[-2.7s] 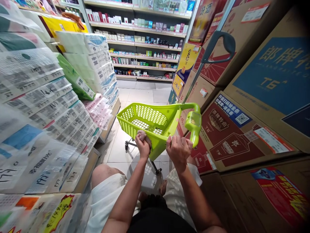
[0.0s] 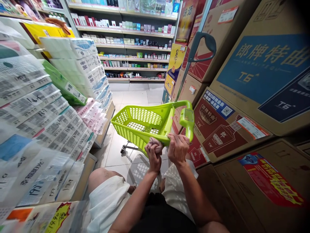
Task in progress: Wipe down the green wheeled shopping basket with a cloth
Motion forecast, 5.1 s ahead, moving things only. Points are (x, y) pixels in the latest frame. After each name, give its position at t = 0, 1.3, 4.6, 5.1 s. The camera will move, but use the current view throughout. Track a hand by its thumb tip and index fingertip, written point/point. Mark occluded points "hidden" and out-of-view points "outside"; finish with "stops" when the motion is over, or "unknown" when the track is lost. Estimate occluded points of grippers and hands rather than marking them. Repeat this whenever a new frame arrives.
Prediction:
green wheeled shopping basket: (147, 124) (148, 128) (151, 133) (148, 132)
small pinkish cloth: (155, 144) (142, 137) hidden (127, 161)
left hand: (157, 151)/(159, 146) (139, 143)/(141, 136) unknown
right hand: (171, 141)/(166, 137) (187, 137)/(181, 137) (152, 143)/(155, 149) (155, 141)/(157, 146)

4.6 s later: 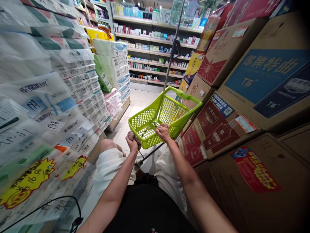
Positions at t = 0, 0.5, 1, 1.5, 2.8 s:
small pinkish cloth: hidden (133, 138) (131, 140) (138, 135) (143, 151)

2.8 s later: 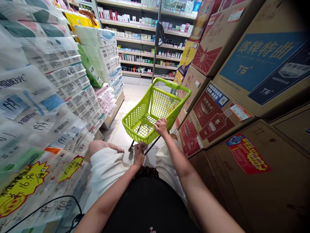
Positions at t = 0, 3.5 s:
small pinkish cloth: (141, 146) (129, 142)
left hand: (143, 150)/(144, 145) (129, 142)/(128, 139)
right hand: (155, 124)/(155, 128) (152, 141)/(158, 146)

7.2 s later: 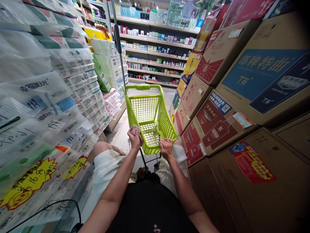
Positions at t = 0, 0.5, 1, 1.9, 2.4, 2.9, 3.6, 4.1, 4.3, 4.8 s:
green wheeled shopping basket: (149, 121) (150, 121) (150, 121) (149, 119) (150, 119) (151, 118) (148, 115) (146, 113) stops
small pinkish cloth: (136, 131) (140, 140) (144, 146) (151, 137) (151, 133) (143, 122) (137, 115) (129, 108) (118, 105) (124, 110)
left hand: (137, 132)/(133, 132) (141, 141)/(139, 141) (147, 145)/(143, 144) (148, 140)/(150, 137) (148, 136)/(151, 135) (141, 124)/(143, 121) (133, 116)/(136, 113) (128, 111)/(128, 108) (121, 107)/(117, 104) (125, 113)/(126, 111)
right hand: (160, 143)/(159, 147) (161, 142)/(160, 147) (163, 140)/(162, 145) (162, 139)/(161, 144) (165, 137)/(165, 143) (152, 137)/(151, 134) (155, 136)/(153, 132) (155, 135)/(153, 131) stops

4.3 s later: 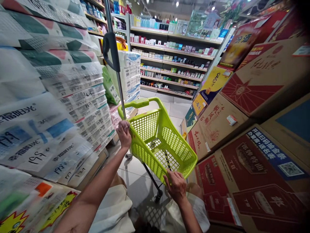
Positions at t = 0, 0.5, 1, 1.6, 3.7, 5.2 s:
small pinkish cloth: (124, 126) (131, 133) (147, 154) (155, 159) (121, 127) (136, 144)
left hand: (128, 129)/(124, 124) (132, 137)/(133, 133) (145, 155)/(147, 150) (155, 168)/(159, 161) (125, 129)/(124, 128) (140, 143)/(137, 142)
right hand: (166, 176)/(165, 168) (164, 176)/(164, 168) (171, 177)/(165, 169) (187, 179)/(178, 174) (171, 174)/(175, 177) (172, 177)/(176, 179)

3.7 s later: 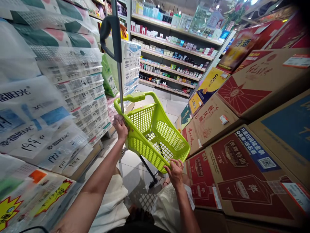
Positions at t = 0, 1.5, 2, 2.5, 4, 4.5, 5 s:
green wheeled shopping basket: (153, 134) (153, 134) (154, 134) (155, 136) (157, 139) (160, 137) (163, 136)
small pinkish cloth: (118, 120) (133, 137) (140, 147) (148, 158) (143, 136) (118, 126) hidden
left hand: (122, 122)/(121, 121) (136, 136)/(134, 136) unknown
right hand: (165, 166)/(169, 169) (166, 169)/(169, 171) (168, 171)/(170, 173) (177, 174)/(170, 174) (176, 159)/(174, 162) (159, 148)/(161, 151) (165, 147)/(166, 152)

